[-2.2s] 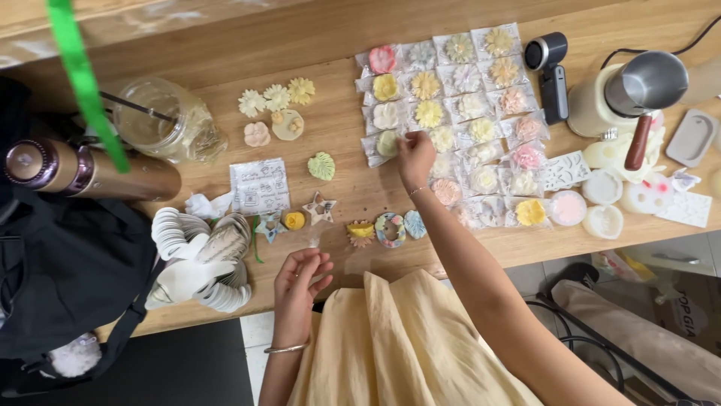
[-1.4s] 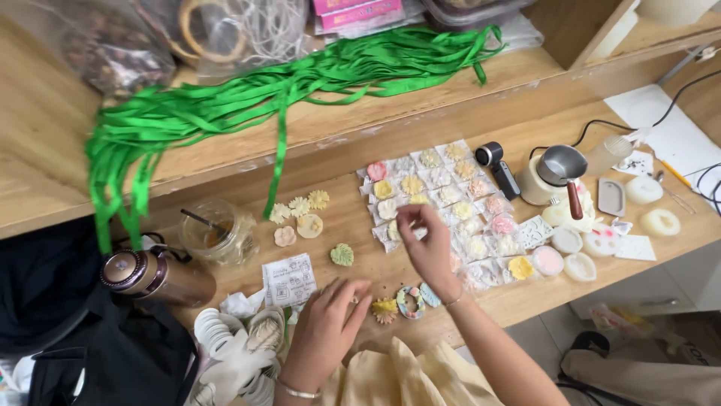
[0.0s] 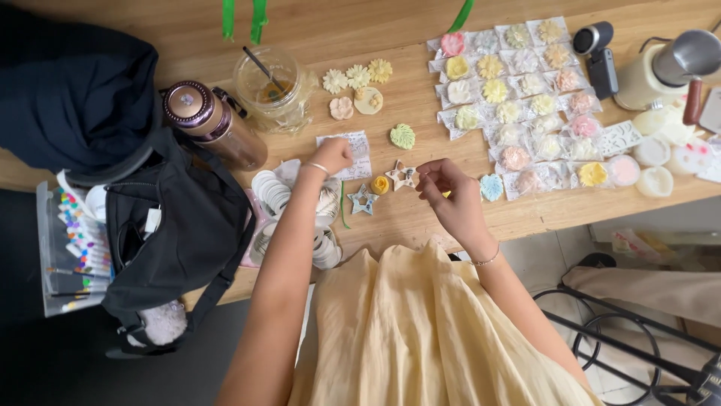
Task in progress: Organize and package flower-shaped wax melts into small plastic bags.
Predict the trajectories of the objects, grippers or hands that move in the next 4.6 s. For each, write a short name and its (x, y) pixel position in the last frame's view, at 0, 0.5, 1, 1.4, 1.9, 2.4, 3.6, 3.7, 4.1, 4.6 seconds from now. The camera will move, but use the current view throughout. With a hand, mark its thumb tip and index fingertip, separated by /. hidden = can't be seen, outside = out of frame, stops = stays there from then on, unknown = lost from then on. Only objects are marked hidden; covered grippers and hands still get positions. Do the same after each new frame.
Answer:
small printed plastic bag: (349, 156) (398, 177) (407, 179) (454, 171) (461, 164) (454, 182) (408, 188) (396, 193) (359, 206) (383, 194)
left hand: (349, 163)/(345, 163) (387, 181)/(393, 160) (378, 190)/(380, 177) (442, 164)/(436, 165) (447, 149)/(441, 157) (451, 164)/(445, 160) (424, 220)/(400, 165) (411, 223)/(380, 175) (376, 232)/(334, 194) (393, 225)/(358, 189)
right hand: (423, 179)/(422, 172) (405, 170)/(407, 148) (451, 156)/(441, 156) (448, 168)/(453, 156) (441, 191)/(449, 164) (436, 205)/(432, 188) (439, 181)/(425, 178) (438, 135)/(422, 130) (377, 89)/(380, 62) (393, 81)/(401, 60)

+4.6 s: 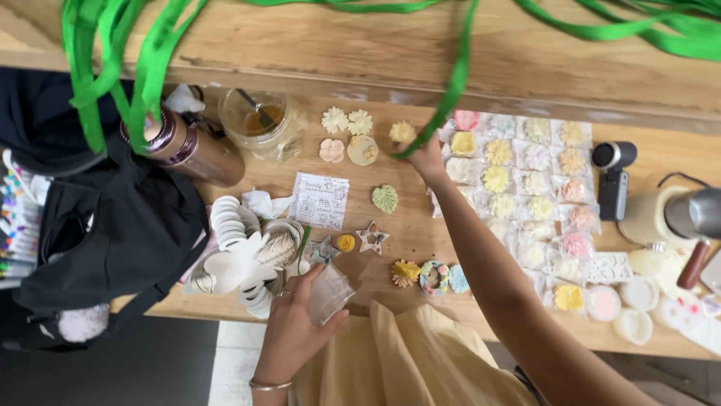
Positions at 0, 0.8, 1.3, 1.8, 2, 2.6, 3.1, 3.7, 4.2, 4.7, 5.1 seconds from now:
small printed plastic bag: (329, 294) (377, 294) (370, 297) (370, 294) (370, 294) (370, 295) (368, 294) stops
yellow daisy wax melt: (401, 133) (485, 229) (485, 247) (481, 246) (482, 245) (499, 247) (473, 242) (480, 254) (480, 242) (484, 217) (483, 220)
left hand: (343, 312)/(319, 262) (383, 318)/(376, 261) (375, 320)/(371, 267) (376, 318)/(372, 265) (375, 317)/(371, 266) (376, 316)/(373, 268) (374, 317)/(371, 268) (372, 314)/(370, 266) stops
right hand: (399, 144)/(413, 123) (513, 233)/(517, 204) (504, 261)/(510, 202) (468, 265)/(495, 203) (464, 263)/(497, 204) (530, 252)/(510, 203) (492, 252)/(486, 207) (471, 275)/(509, 230) (496, 258)/(474, 209) (501, 228)/(454, 209) (506, 230)/(455, 211)

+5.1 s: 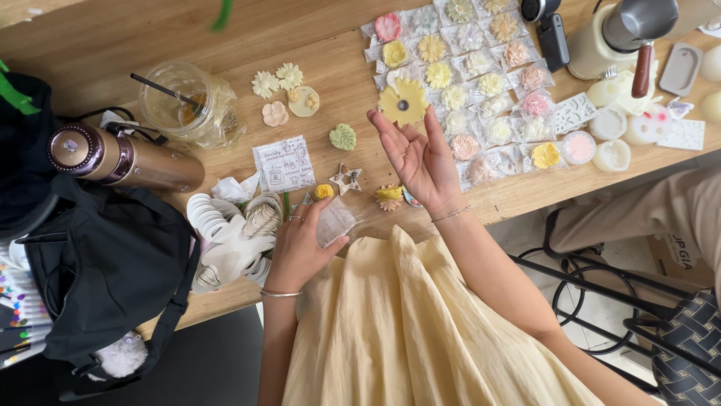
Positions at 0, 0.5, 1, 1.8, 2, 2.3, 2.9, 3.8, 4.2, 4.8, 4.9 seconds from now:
small printed plastic bag: (335, 222) (335, 222) (336, 219) (348, 197) (360, 200) (382, 189) (386, 193) (359, 194) (347, 203) (333, 214) (345, 217)
yellow daisy wax melt: (402, 103) (392, 120) (383, 125) (397, 192) (395, 194) (404, 170) (400, 169) (354, 192) (332, 202) (323, 225) (337, 234)
left hand: (345, 238)/(327, 197) (345, 239)/(328, 198) (347, 237)/(324, 189) (363, 220)/(328, 160) (373, 223)/(348, 161) (389, 217)/(362, 151) (389, 221)/(369, 155) (305, 193)/(314, 177) (323, 207)/(327, 180) (297, 217)/(315, 196) (310, 218)/(332, 202)
right hand: (433, 109)/(383, 112) (398, 146)/(408, 97) (392, 148)/(397, 119) (417, 177)/(409, 169) (414, 178)/(404, 171) (429, 170)/(425, 160) (421, 176)/(424, 166) (381, 201)/(384, 194) (370, 209)/(367, 209) (375, 194)/(371, 196) (383, 193)/(382, 190)

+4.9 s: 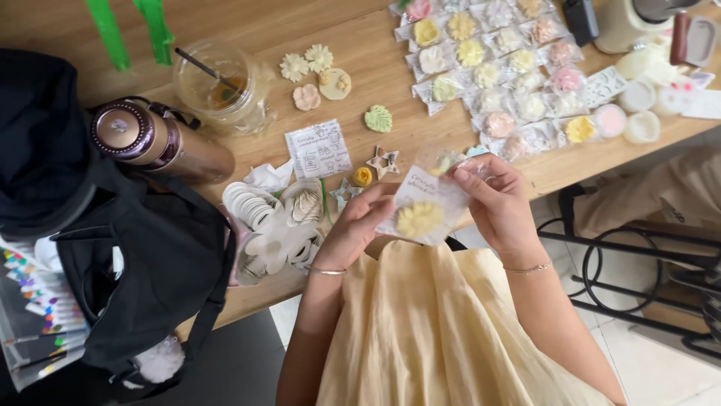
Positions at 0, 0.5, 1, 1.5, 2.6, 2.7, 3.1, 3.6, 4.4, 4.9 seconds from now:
small printed plastic bag: (426, 201) (459, 175) (476, 165) (508, 163) (474, 173) (468, 181) (429, 197) (454, 153) (440, 117) (441, 119)
yellow daisy wax melt: (419, 219) (457, 185) (480, 173) (512, 176) (475, 171) (469, 179) (437, 194) (458, 149) (443, 115) (444, 118)
left hand: (392, 204)/(407, 187) (440, 166)/(443, 164) (450, 149)/(446, 148) (504, 177)/(501, 151) (457, 188)/(467, 164) (451, 192)/(457, 174) (423, 199)/(415, 191) (381, 198)/(374, 185) (398, 216)/(392, 209) (395, 210)/(387, 204)
right hand: (466, 173)/(466, 170) (483, 169)/(498, 114) (506, 140)/(505, 143) (533, 134)/(526, 131) (496, 167)/(503, 149) (485, 176)/(481, 146) (459, 195)/(443, 187) (461, 155)/(455, 155) (443, 119)/(444, 129) (473, 134)/(460, 133)

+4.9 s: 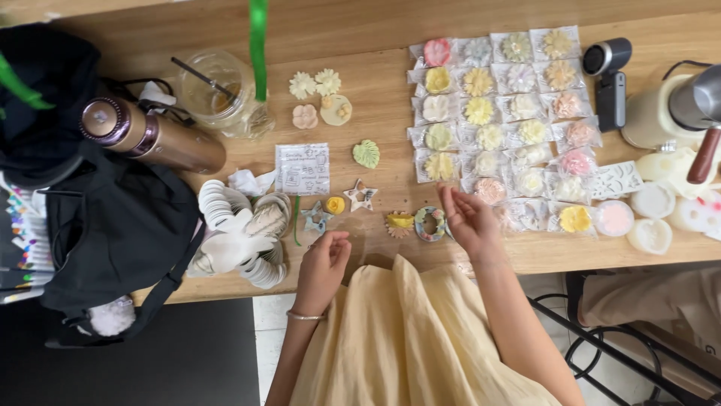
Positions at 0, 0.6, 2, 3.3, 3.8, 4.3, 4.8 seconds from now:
small printed plastic bag: (302, 169) (302, 169) (375, 205) (413, 228) (411, 233) (414, 244) (391, 270)
left hand: (348, 245)/(345, 237) (351, 238)/(349, 228) (363, 215)/(373, 193) (431, 188)/(426, 187) (415, 207)/(426, 204) (417, 223)/(432, 205) (403, 307)/(417, 218)
right hand: (461, 193)/(451, 188) outside (399, 219)/(411, 197) (448, 213)/(461, 197) (407, 242)/(417, 217) (405, 252)/(410, 234) (395, 283)/(385, 258)

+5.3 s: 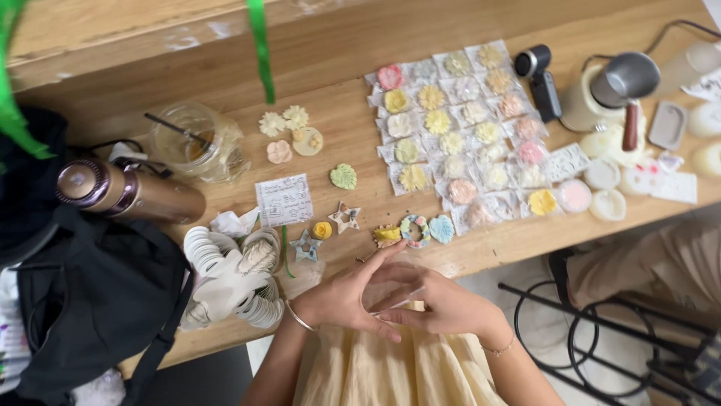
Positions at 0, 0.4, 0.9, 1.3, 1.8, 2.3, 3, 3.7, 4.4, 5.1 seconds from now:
small printed plastic bag: (385, 298) (359, 262) (310, 289) (306, 297) (315, 273) (352, 254) (381, 262) (379, 268) (387, 271) (373, 266)
cream daisy wax melt: (295, 117) (295, 117) (295, 117) (277, 119) (306, 113) (398, 135) (452, 175) (454, 178) (470, 202) (451, 200)
left hand: (394, 343)/(403, 242) (370, 295)/(349, 224) (328, 308)/(282, 258) (324, 308)/(276, 267) (331, 290)/(292, 242) (364, 278)/(341, 216) (388, 290)/(377, 221) (384, 294)/(379, 228) (392, 297)/(385, 234) (381, 291)/(370, 229)
right hand: (397, 326)/(377, 317) (401, 246)/(392, 242) (303, 117)/(309, 101) (273, 127)/(274, 110) (301, 116)/(305, 105) (408, 140)/(406, 110) (465, 190)/(465, 162) (487, 183)/(461, 163) (480, 189)/(467, 175) (469, 187)/(463, 174)

